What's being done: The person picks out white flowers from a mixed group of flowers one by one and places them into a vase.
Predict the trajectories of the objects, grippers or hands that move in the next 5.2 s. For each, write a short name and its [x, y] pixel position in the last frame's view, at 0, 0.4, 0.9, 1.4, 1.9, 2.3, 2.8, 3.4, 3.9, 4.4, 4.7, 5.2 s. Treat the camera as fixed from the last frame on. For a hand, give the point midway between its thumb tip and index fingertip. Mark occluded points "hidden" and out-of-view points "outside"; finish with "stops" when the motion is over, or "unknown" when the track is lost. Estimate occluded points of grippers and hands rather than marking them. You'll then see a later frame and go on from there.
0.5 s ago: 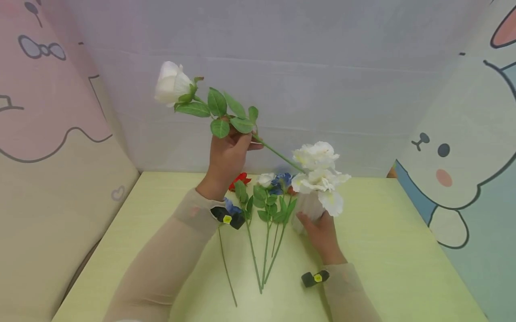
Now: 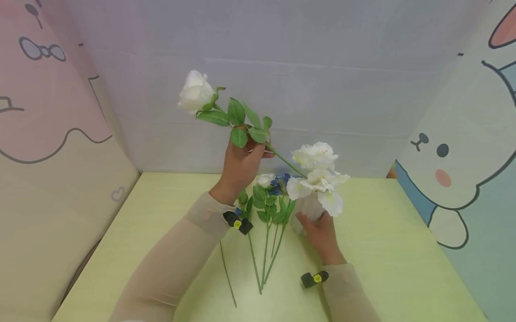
white rose with broad leaves: [235, 122] [249, 125] [263, 130] [273, 137] [285, 142] [291, 142] [298, 150] [299, 152] [301, 156] [305, 159] stops
left hand: [264, 133] [274, 138] [283, 148] [290, 156] [296, 163] [301, 166] [304, 173] [301, 161] [303, 166] [307, 172] [306, 172] [300, 174]

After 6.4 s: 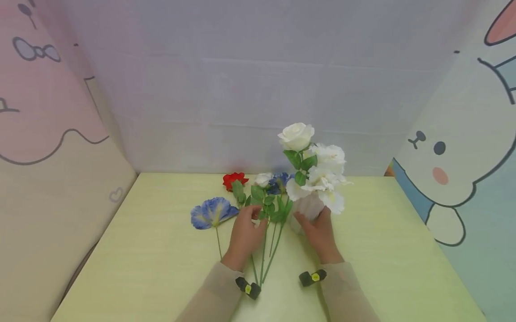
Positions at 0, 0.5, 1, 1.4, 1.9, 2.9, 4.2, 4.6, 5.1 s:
white rose with large open bloom: [266, 218] [266, 218] [265, 216] [267, 216] [270, 218] [245, 212] [226, 201] [211, 191] [207, 179]
left hand: [264, 213] [264, 223] [264, 223] [265, 223] [268, 226] [255, 222] [242, 207] [234, 196] [232, 180]

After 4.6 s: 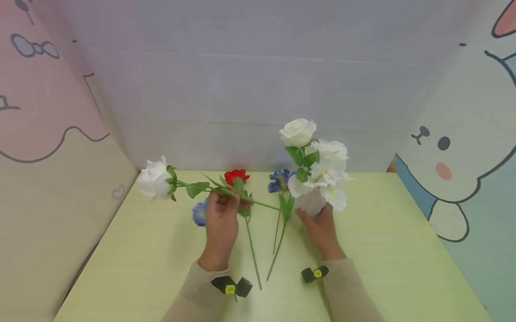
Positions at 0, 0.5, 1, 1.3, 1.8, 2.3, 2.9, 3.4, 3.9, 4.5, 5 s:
white rose with large open bloom: [212, 189] [208, 177] [207, 172] [215, 171] [225, 164] [240, 142] [267, 133] [275, 145] [283, 150] [298, 146] [293, 142]
left hand: [235, 193] [233, 177] [232, 170] [241, 170] [252, 166] [266, 155] [287, 154] [294, 165] [300, 172] [301, 174] [298, 163]

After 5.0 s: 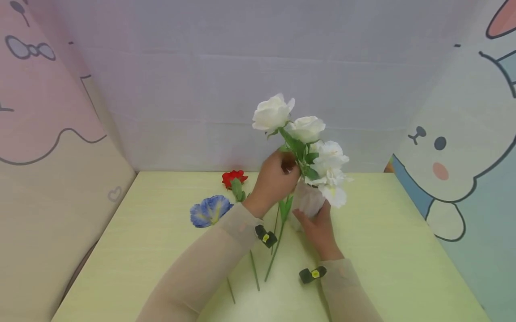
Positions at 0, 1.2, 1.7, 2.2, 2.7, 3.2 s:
white rose with large open bloom: [290, 142] [293, 152] [295, 160] [297, 162] [297, 159] [301, 164]
left hand: [295, 164] [293, 161] [297, 171] [301, 172] [295, 168] [296, 176]

